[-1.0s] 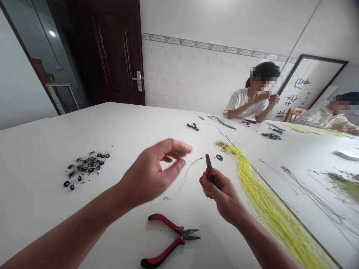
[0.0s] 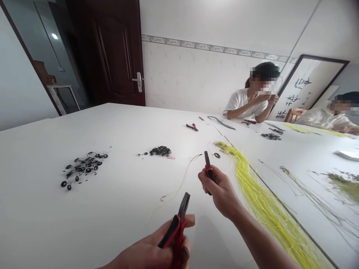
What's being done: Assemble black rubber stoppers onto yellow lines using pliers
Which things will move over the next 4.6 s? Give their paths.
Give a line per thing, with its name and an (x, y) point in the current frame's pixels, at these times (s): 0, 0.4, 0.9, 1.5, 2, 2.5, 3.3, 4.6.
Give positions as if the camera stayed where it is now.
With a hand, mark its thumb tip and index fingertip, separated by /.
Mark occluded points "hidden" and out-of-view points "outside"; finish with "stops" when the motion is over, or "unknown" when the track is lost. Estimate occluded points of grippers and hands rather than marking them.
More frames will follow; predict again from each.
red and black pliers: (209, 170) (202, 176) (195, 183) (194, 184) (193, 185) (193, 185) (191, 185) (195, 191)
red and black pliers: (178, 209) (185, 188) (181, 187) (179, 185) (180, 185) (181, 185) (179, 184) (179, 187)
yellow line with hook and black stopper: (199, 155) (193, 161) (187, 167) (187, 166) (187, 166) (187, 167) (185, 166) (188, 169)
right hand: (201, 173)/(205, 182) (194, 180)/(199, 188) (186, 189)/(189, 196) (187, 190)/(190, 198) (185, 189)/(188, 200) (187, 186)/(188, 197) (184, 189)/(186, 199) (193, 224)/(190, 209)

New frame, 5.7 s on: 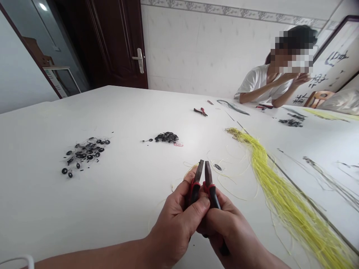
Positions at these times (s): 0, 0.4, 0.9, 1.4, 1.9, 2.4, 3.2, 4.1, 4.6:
left hand: (208, 192)/(207, 168) (208, 193)/(207, 170) (209, 194)/(207, 168) (210, 191)/(204, 165) (209, 191)/(206, 166) (209, 196)/(209, 174) (208, 191)/(205, 165) (204, 185)/(203, 163) (205, 189)/(200, 165)
right hand: (208, 225)/(205, 210) (209, 227)/(207, 210) (208, 225)/(211, 213) (202, 215)/(200, 203) (205, 221)/(203, 205) (211, 232)/(207, 214) (203, 213)/(205, 204) (202, 214)/(202, 202) (200, 215)/(197, 200)

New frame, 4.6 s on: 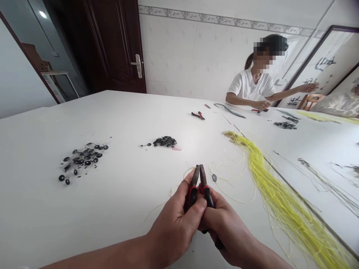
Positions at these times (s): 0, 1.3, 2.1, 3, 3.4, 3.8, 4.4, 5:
left hand: (202, 192)/(198, 169) (203, 194)/(201, 169) (204, 193)/(208, 173) (204, 193)/(211, 177) (204, 195)/(207, 172) (204, 200)/(206, 174) (206, 195)/(209, 172) (206, 195)/(210, 177)
right hand: (199, 219)/(195, 204) (202, 222)/(201, 207) (205, 221)/(205, 208) (204, 220)/(202, 206) (206, 225)/(204, 210) (206, 229)/(207, 214) (202, 220)/(199, 208) (204, 221)/(204, 208)

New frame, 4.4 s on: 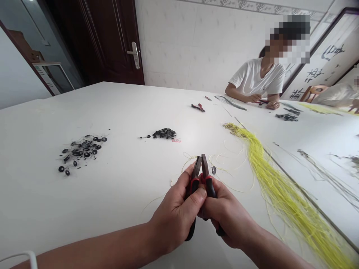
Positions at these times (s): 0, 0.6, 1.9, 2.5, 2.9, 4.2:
red and black pliers: (208, 180) (207, 178) (198, 188) (206, 177) (212, 171) (217, 169)
red and black pliers: (195, 181) (192, 179) (172, 169) (192, 183) (189, 198) (202, 208)
yellow line with hook and black stopper: (200, 158) (199, 156) (184, 166) (196, 160) (201, 154) (207, 150)
left hand: (205, 184)/(208, 162) (205, 183)/(210, 167) (185, 168)/(177, 156) (203, 196)/(206, 179) (195, 204)/(203, 197) (208, 214)/(214, 179)
right hand: (200, 207)/(198, 196) (203, 208)/(203, 196) (200, 218)/(201, 204) (201, 202)/(206, 194) (207, 196)/(212, 186) (212, 191)/(219, 183)

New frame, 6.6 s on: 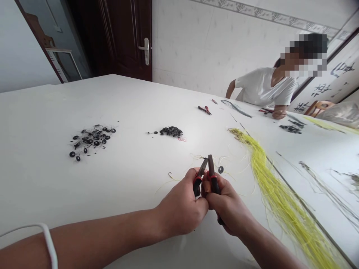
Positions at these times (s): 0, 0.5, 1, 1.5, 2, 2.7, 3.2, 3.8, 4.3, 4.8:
left hand: (202, 201)/(211, 184) (206, 211)/(217, 197) (205, 211)/(220, 182) (205, 210)/(218, 184) (205, 216)/(225, 187) (206, 213)/(217, 179) (203, 206)/(214, 180) (204, 213)/(214, 182) (202, 217)/(219, 188) (201, 219)/(214, 199)
right hand: (206, 199)/(206, 189) (211, 208)/(214, 201) (211, 206)/(215, 198) (211, 208)/(213, 198) (213, 213)/(217, 205) (208, 205)/(207, 197) (207, 206)/(207, 196) (208, 207)/(210, 198) (211, 213)/(213, 208) (213, 214)/(219, 207)

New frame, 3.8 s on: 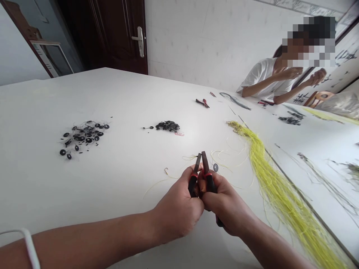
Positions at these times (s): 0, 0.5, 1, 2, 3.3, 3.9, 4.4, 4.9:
left hand: (200, 208)/(211, 177) (198, 213)/(216, 183) (197, 215)/(210, 195) (197, 204)/(205, 184) (199, 212)/(216, 180) (200, 208)/(214, 176) (199, 202)/(211, 175) (196, 204)/(210, 179)
right hand: (205, 203)/(206, 193) (208, 208)/(210, 204) (210, 210)/(216, 202) (203, 202)/(206, 194) (205, 212)/(205, 201) (204, 205)/(206, 196) (202, 204)/(204, 195) (201, 202)/(203, 193)

